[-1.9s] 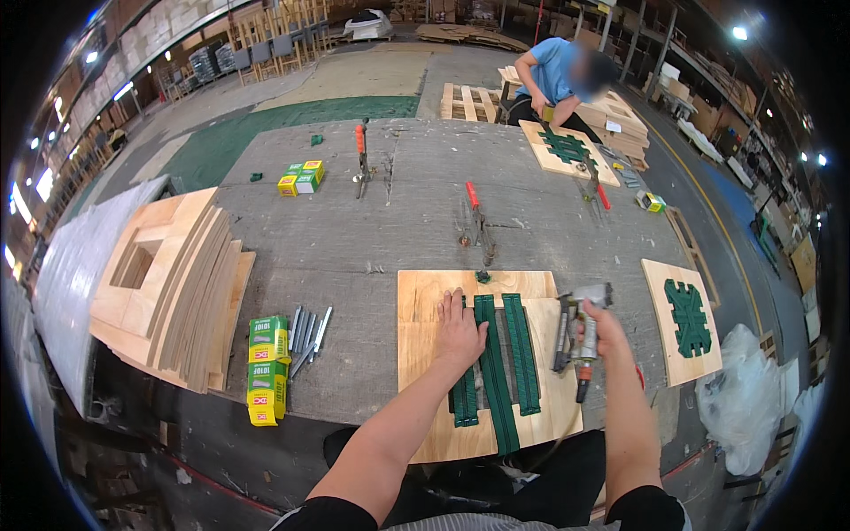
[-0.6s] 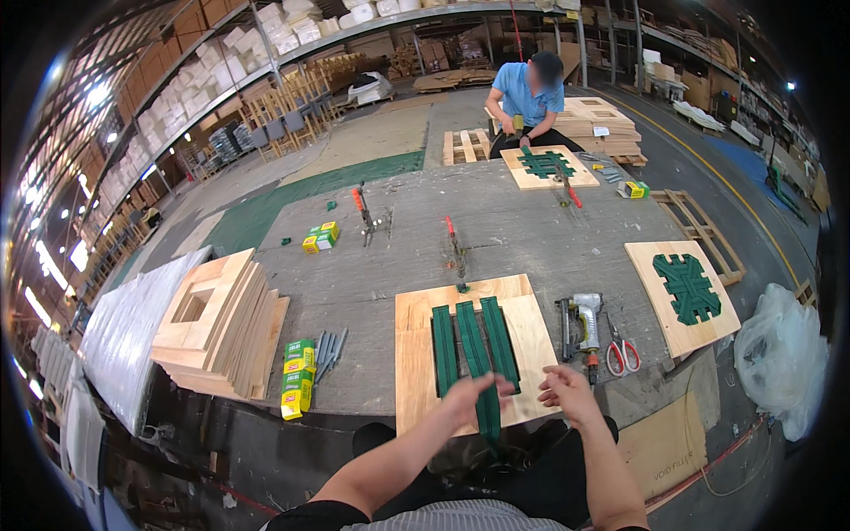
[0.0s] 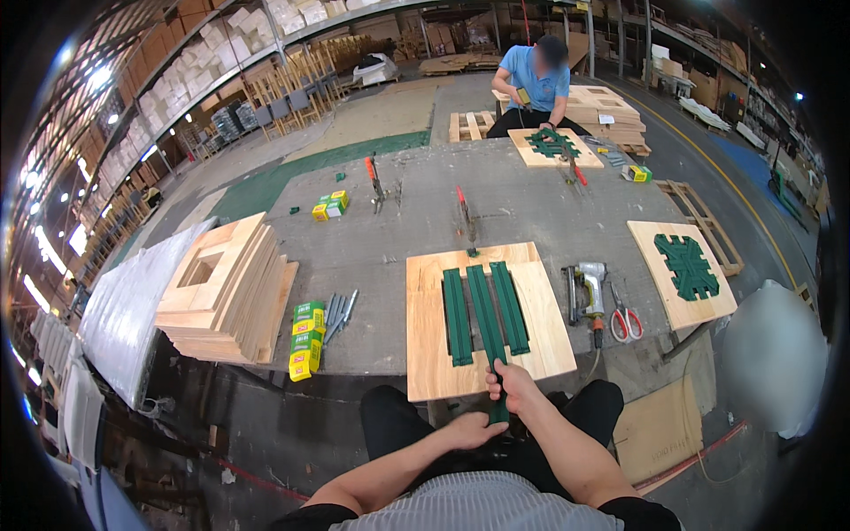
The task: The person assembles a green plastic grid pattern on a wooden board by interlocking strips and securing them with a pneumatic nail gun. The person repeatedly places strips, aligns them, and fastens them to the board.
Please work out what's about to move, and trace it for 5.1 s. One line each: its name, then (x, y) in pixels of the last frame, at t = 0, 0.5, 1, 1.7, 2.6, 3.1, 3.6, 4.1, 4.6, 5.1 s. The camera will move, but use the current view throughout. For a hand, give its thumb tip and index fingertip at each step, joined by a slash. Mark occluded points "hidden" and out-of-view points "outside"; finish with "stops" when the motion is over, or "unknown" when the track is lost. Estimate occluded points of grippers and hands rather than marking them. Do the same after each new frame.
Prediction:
silver pneumatic staple gun: (588, 292) (588, 292) (588, 292) (588, 292) (588, 292) (588, 292) (588, 292) (588, 292) (593, 295) (578, 319)
left hand: (503, 429)/(487, 433) (479, 394)/(496, 351) (480, 392)/(501, 364) unknown
right hand: (495, 360)/(486, 371) (492, 386)/(483, 399) (494, 396)/(486, 411) (497, 406)/(488, 419) (500, 410)/(493, 423) (494, 405)/(490, 416) (499, 407)/(490, 408) (523, 407)/(518, 410) (590, 296)/(599, 293) (571, 294)/(580, 302)

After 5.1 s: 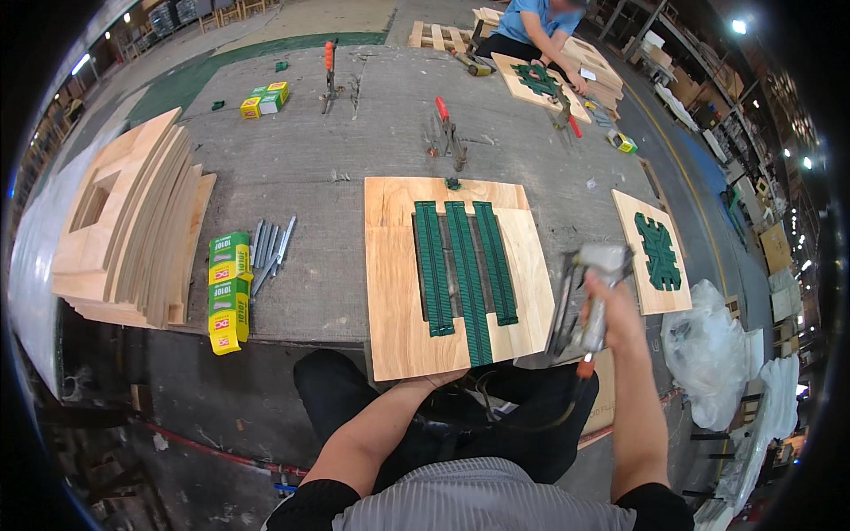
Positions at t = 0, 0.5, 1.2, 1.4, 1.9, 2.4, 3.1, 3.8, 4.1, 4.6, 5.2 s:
silver pneumatic staple gun: (588, 303) (514, 352) (506, 358) (502, 359) (536, 356) (538, 367) (511, 351) (499, 362) (521, 351) (590, 269) (582, 265)
long green webbing strap: (479, 349) (482, 349) (481, 349) (479, 349) (478, 353) (450, 344) (444, 336) (448, 341) (445, 338) (469, 339) (456, 356)
left hand: (478, 357)/(470, 342) (478, 355)/(469, 341) (479, 356)/(470, 344) (478, 357)/(467, 344) (485, 364)/(488, 365) (470, 297)/(473, 306) (467, 277)/(475, 288) (469, 283)/(477, 293) (467, 281)/(470, 295) (478, 327)/(468, 327) (476, 323)/(467, 323)
right hand: (587, 273)/(589, 281) (498, 350)/(498, 339) (486, 353)/(491, 342) (480, 356)/(484, 344) (520, 345)/(521, 336) (523, 357)/(524, 349) (492, 346)/(496, 344) (480, 359)/(486, 347) (509, 340)/(508, 339) (588, 243)/(583, 250) (594, 303)/(604, 287)

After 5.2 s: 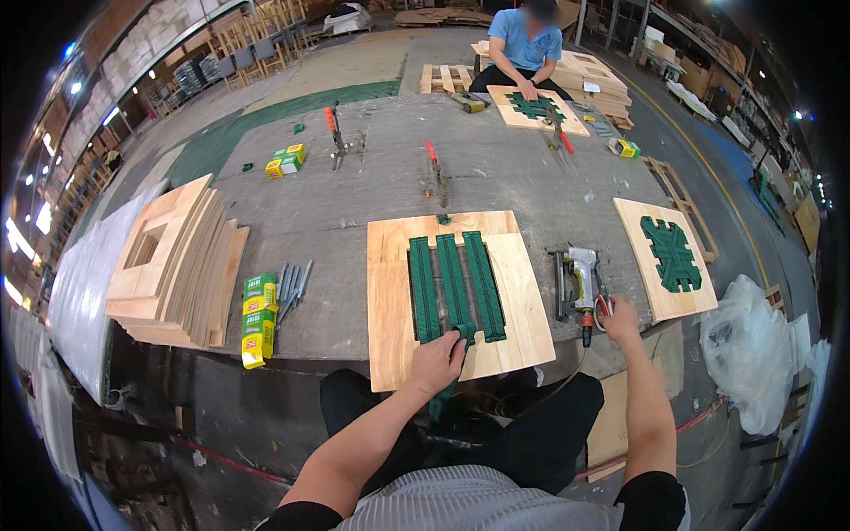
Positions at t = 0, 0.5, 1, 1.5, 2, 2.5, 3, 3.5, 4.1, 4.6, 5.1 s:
red-handled scissors: (603, 299) (596, 325) (504, 345) (495, 342) (534, 316) (616, 287) stops
wooden seat board with green straps: (457, 295) (457, 295) (457, 295) (457, 295) (457, 295) (457, 295) (457, 295) (457, 295) (457, 295) (460, 290) (431, 298)
long green webbing strap: (448, 372) (432, 356) (440, 357) (439, 357) (405, 352) (436, 393) (419, 335) (423, 332) (427, 331) (430, 366) (443, 423)
red-handled toggle clamp: (437, 174) (437, 174) (437, 174) (437, 174) (437, 174) (437, 174) (437, 174) (446, 185) (436, 151) stops
left hand: (464, 341)/(457, 341) (437, 309)/(448, 316) (451, 313)/(457, 320) (452, 315)/(457, 322) (404, 335)/(412, 327) (445, 372)/(462, 374) (415, 294)/(422, 261) (421, 307)/(428, 264) (424, 283)/(426, 255) (453, 320)/(458, 310) (438, 388)/(457, 388)
right hand: (602, 316)/(612, 297) (588, 335)/(596, 301) (511, 357)/(509, 331) (504, 357)/(499, 334) (531, 323)/(538, 306) (617, 284)/(625, 272) (479, 204)/(482, 194) (421, 143)/(427, 151) (490, 158)/(488, 154) (545, 344)/(556, 336) (518, 352)/(521, 343)

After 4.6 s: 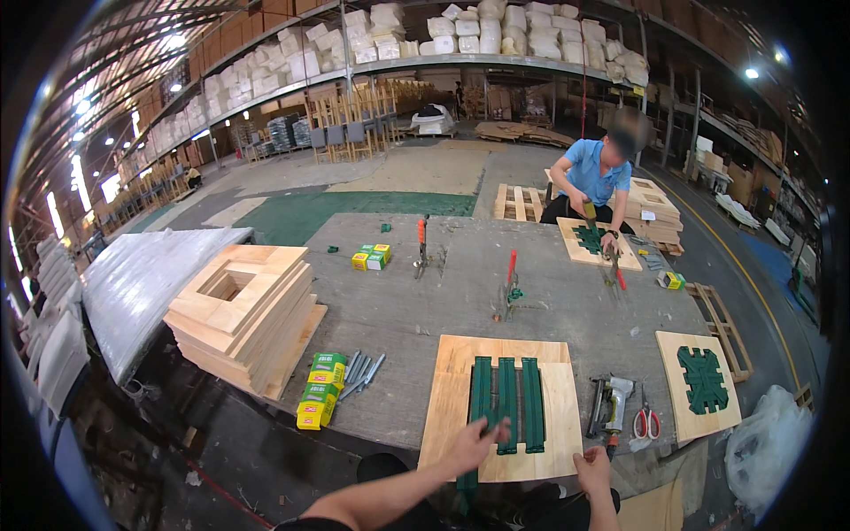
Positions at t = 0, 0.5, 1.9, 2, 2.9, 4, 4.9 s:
wooden seat board with green straps: (505, 405) (480, 409) (491, 405) (491, 408) (501, 402) stops
long green webbing strap: (470, 465) (471, 514) (402, 489) (407, 494) (440, 494) (447, 442) (446, 444)
red-handled toggle clamp: (511, 283) (511, 283) (511, 283) (511, 283) (511, 283) (501, 309) (503, 301)
left hand: (499, 429)/(504, 422) (475, 483)/(490, 486) (404, 464)/(405, 451) (410, 470)/(404, 454) (448, 493)/(455, 495) (451, 413)/(462, 387) (455, 392)/(465, 375)
right hand: (573, 457)/(584, 452) (550, 461)/(553, 454) (526, 453)/(518, 449) (519, 465)/(508, 466) (533, 483)/(526, 486) (471, 275)/(482, 269) (534, 443)/(545, 425)

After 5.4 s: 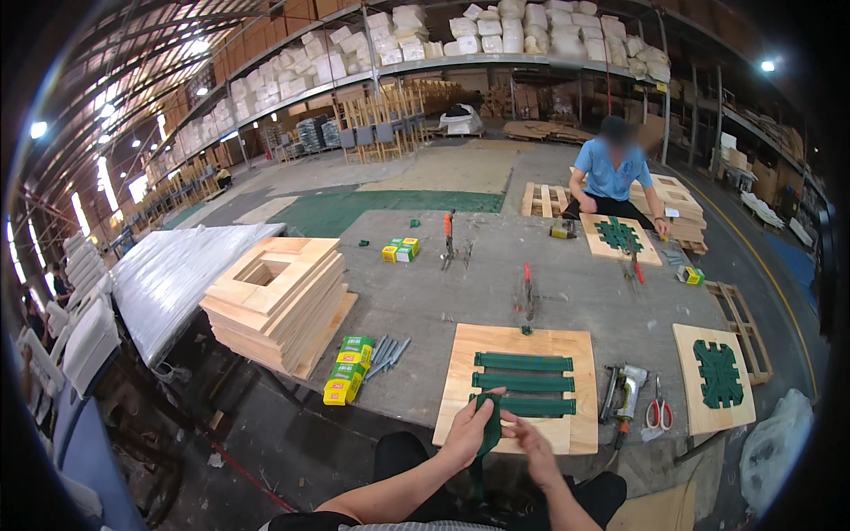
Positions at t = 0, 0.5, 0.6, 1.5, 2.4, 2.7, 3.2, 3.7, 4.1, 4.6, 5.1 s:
long green webbing strap: (487, 427) (459, 437) (478, 441) (483, 418) (488, 424) (488, 412) (487, 416) (490, 417) (490, 431) (490, 426) (492, 391)
left hand: (490, 400)/(502, 390) (469, 372)/(478, 374) (486, 391)/(495, 392) (494, 404)/(490, 399) (496, 390)/(493, 392) (496, 393)/(490, 393) (484, 362)/(486, 356) (499, 364)/(495, 347) (498, 367)/(494, 360) (497, 355)/(494, 355) (488, 337)/(490, 336)
right hand: (524, 436)/(518, 420) (463, 494)/(458, 495) (466, 488)/(462, 490) (481, 419)/(475, 416) (509, 387)/(497, 393) (505, 387)/(493, 395) (488, 435)/(488, 428) (482, 445)/(488, 439) (491, 380)/(490, 378) (518, 350)/(500, 356) (476, 409)/(489, 392)

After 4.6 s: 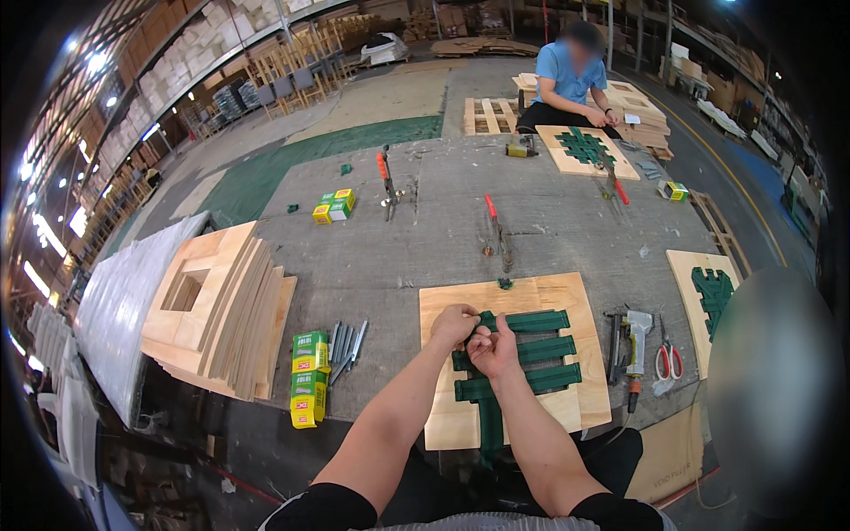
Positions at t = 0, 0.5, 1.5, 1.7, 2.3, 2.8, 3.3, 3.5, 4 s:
long green webbing strap: (487, 405) (481, 365) (483, 365) (486, 398) (489, 388) (491, 388) (495, 391) (490, 389) (488, 376)
left hand: (478, 319)/(475, 317) (464, 298)/(465, 295) (472, 314)/(467, 310) (468, 311)/(466, 308) (467, 311)/(465, 305) (469, 319)/(470, 315) (439, 328)/(443, 317) (443, 346)/(445, 333) (513, 424)/(516, 415)
right hand: (503, 311)/(483, 323) (468, 397)/(480, 371) (471, 417)/(471, 405) (476, 370)/(475, 369) (481, 315)/(480, 308) (480, 315)/(481, 313) (484, 309)/(487, 309) (476, 308)/(480, 307) (479, 307)/(481, 305)

